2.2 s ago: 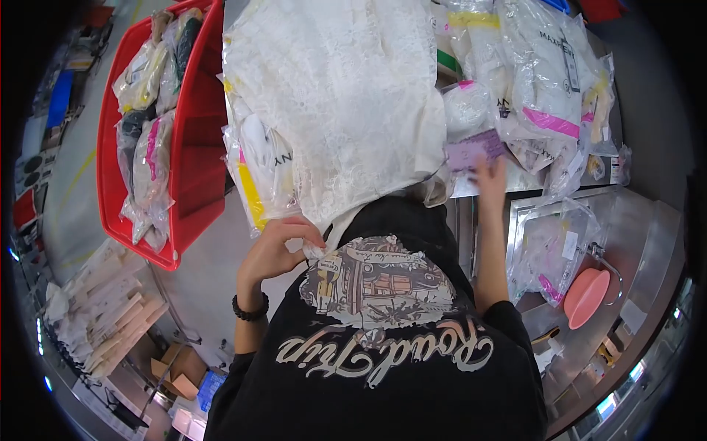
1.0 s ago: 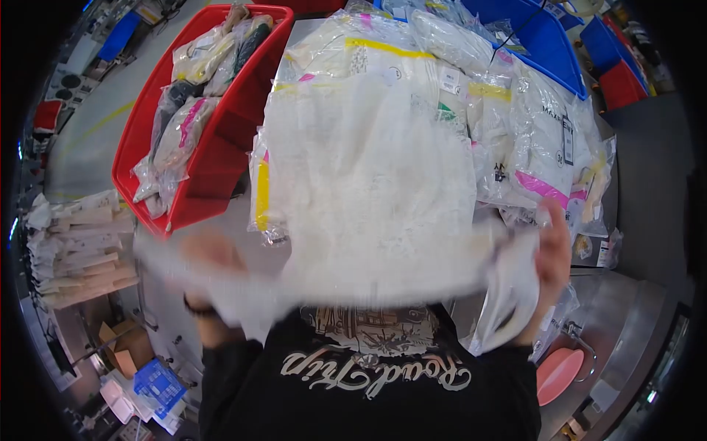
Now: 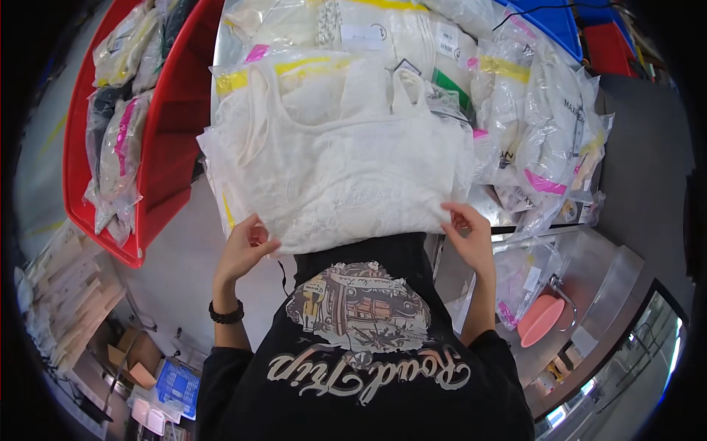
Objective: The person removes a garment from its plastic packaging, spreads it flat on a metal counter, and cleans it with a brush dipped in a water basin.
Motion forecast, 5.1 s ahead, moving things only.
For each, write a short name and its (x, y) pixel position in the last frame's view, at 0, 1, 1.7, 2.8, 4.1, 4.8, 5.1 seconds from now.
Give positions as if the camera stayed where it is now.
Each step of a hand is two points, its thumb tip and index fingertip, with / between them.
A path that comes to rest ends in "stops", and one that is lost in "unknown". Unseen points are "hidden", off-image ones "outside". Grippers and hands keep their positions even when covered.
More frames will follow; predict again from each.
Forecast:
white lace dress: (353, 176) (364, 185) (372, 194) (342, 187) (403, 321) (331, 137) (349, 149)
left hand: (276, 242)/(270, 230) (333, 147)/(339, 140) (334, 227)/(340, 222) (233, 120)/(227, 113) unknown
right hand: (448, 225)/(445, 205) (414, 143)/(407, 134) (431, 214)/(429, 210) (444, 128)/(447, 119) unknown

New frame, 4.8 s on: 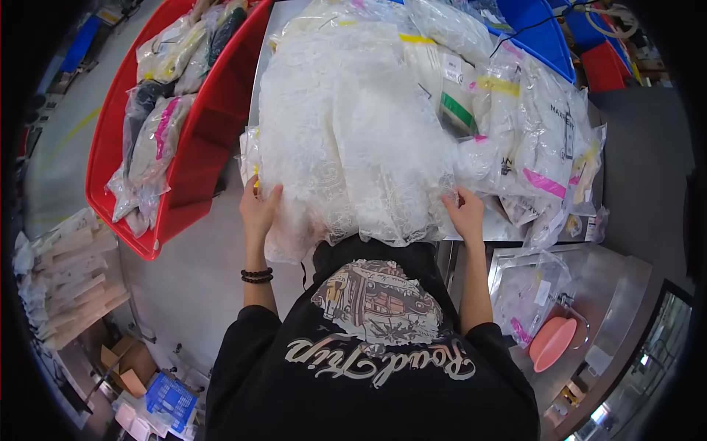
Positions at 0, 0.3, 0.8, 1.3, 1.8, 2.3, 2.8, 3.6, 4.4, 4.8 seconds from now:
white lace dress: (353, 138) (368, 144) (395, 162) (427, 196) (491, 246) (491, 246) (426, 192) (367, 155) (377, 196) (367, 174)
empty clear plastic bag with pink stripe: (527, 295) (527, 295) (527, 295) (546, 309) (544, 315) (533, 296) (522, 291) (534, 289) stops
left hand: (277, 191)/(260, 178) (262, 184)/(257, 166) (286, 168)/(278, 152) (394, 194)/(394, 158) (483, 263)/(490, 238) (464, 279)/(469, 257) (379, 265)/(369, 241) (264, 225)/(239, 217) (216, 256)/(210, 231) (263, 272)/(258, 252)
right hand: (446, 200)/(453, 193) (508, 203)/(511, 198) (489, 271)/(490, 266) (516, 316)/(517, 319) (495, 326)/(498, 324) (498, 303)/(493, 301) (483, 313)/(479, 310) (459, 244)/(477, 228) (546, 224)/(550, 202) (506, 248)/(507, 230)

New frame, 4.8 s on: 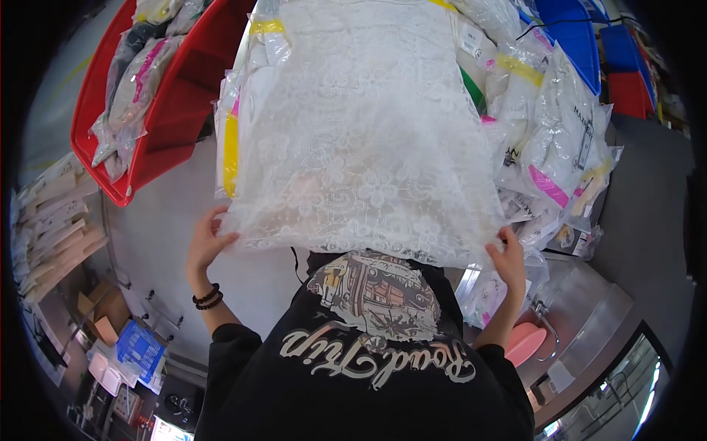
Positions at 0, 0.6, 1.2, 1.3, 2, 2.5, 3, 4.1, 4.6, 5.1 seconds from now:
white lace dress: (359, 138) (360, 77) (381, 83) (378, 108) (387, 192) (410, 304) (474, 337) (457, 339) (479, 342) (508, 323)
left hand: (230, 232)/(228, 209) (295, 55)/(288, 49) (269, 71)/(286, 63) (278, 89)/(294, 86) (258, 189)/(275, 142) (319, 331)/(330, 294) (415, 305)/(449, 289) (473, 302)/(476, 305) (491, 311)/(495, 314) (516, 297)/(518, 300)
right hand: (496, 247)/(501, 228) (448, 72)/(458, 66) (500, 138)/(502, 125) (480, 157)/(478, 145) (493, 249)/(490, 210) (489, 297)/(500, 263) (496, 358)/(521, 347) (465, 358)/(474, 350) (478, 361)/(482, 353) (503, 352)/(505, 340)

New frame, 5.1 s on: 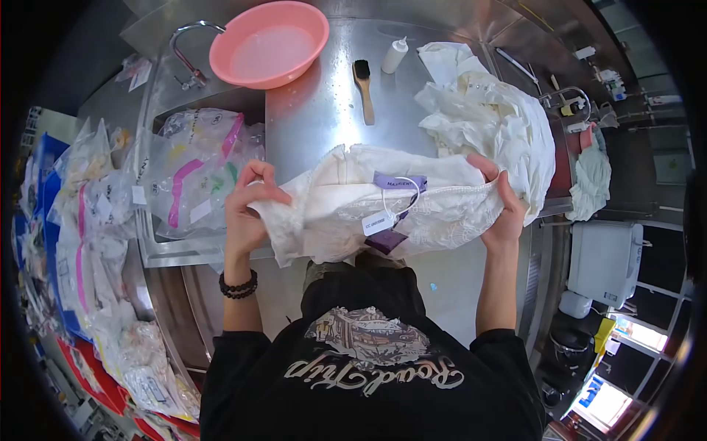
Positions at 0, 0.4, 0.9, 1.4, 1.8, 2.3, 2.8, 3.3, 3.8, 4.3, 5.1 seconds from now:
white lace dress: (376, 204) (349, 166) (331, 150) (327, 160) (325, 171) (327, 174) (329, 176) (325, 178) (320, 173) (314, 161) (314, 170)
wooden brush with black bristles: (363, 88) (363, 88) (363, 88) (363, 88) (363, 88) (363, 88) (390, 86) (354, 113) (329, 86) (281, 52) (329, 167)
left hand: (282, 204)/(287, 196) (251, 159)/(255, 149) (250, 119)/(254, 113) (317, 146)/(317, 135) (310, 150)/(309, 136) (307, 157)/(305, 140) (306, 159)/(303, 141) (300, 164)/(299, 147) (293, 168)/(291, 150) stops
right hand: (506, 171)/(469, 158) (476, 124)/(443, 118) (388, 94)/(377, 90) (369, 93)/(367, 82) (346, 150)/(344, 135) (376, 94)/(374, 86) (379, 75)/(382, 69) (359, 142)/(356, 120) (344, 124)/(334, 104) (297, 53)/(295, 53) (347, 192)/(340, 171)

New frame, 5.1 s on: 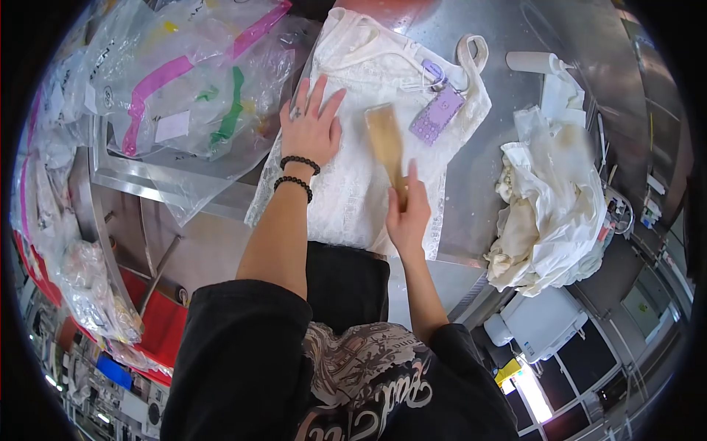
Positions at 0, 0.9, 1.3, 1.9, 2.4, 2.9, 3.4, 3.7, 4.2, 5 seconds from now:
white lace dress: (365, 143) (366, 152) (361, 145) (361, 143) (363, 145) (366, 148) (380, 150) (372, 142) (399, 175) (433, 200)
wooden brush with black bristles: (387, 149) (382, 150) (386, 151) (379, 149) (456, 190) (392, 155) (419, 188) (442, 206) (468, 128) (542, 190)
left hand: (332, 120)/(340, 91) (332, 123)/(342, 94) (332, 120)/(341, 91) (333, 115)/(343, 86) (333, 119)/(342, 91) (334, 121)/(345, 92) (331, 79)/(327, 57) (323, 47)/(322, 27) (369, 130)/(360, 78) (399, 177)/(371, 83)
right hand: (392, 194)/(400, 166) (391, 203)/(403, 180) (385, 200)/(394, 174) (383, 194)/(391, 168) (394, 207)/(418, 184) (394, 209)/(406, 186) (408, 230)/(424, 206) (426, 238)/(442, 219) (423, 170)/(432, 163) (457, 205)/(488, 195)

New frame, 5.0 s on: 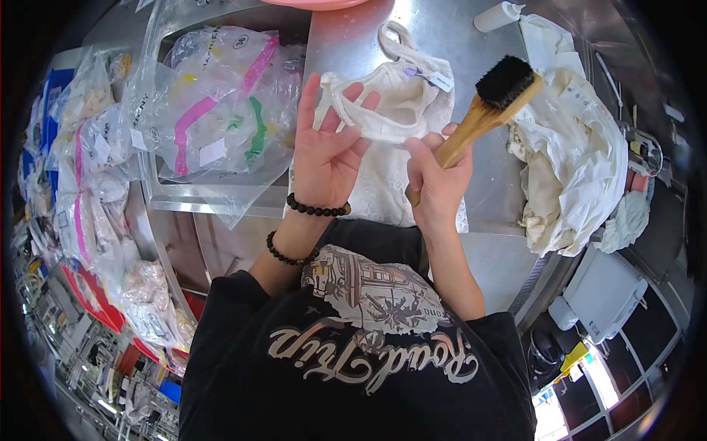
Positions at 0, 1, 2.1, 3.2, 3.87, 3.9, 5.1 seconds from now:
white lace dress: (384, 143) (390, 154) (362, 152) (363, 147) (369, 180) (371, 182) (366, 139)
wooden brush with black bristles: (489, 110) (493, 107) (428, 91) (320, 54) (376, 70) (382, 70) (419, 161)
left hand: (353, 133)/(319, 80) (368, 153)/(365, 129) (403, 196)/(409, 128) (350, 108)/(311, 64) (371, 151)/(356, 86) (372, 150)/(360, 87) (308, 134)/(314, 104)
right hand: (414, 146)/(446, 133) (417, 175)/(443, 144) (444, 168)/(448, 120) (379, 114)/(355, 81) (410, 149)/(402, 115) (415, 148)/(409, 113) (404, 181)/(408, 164)

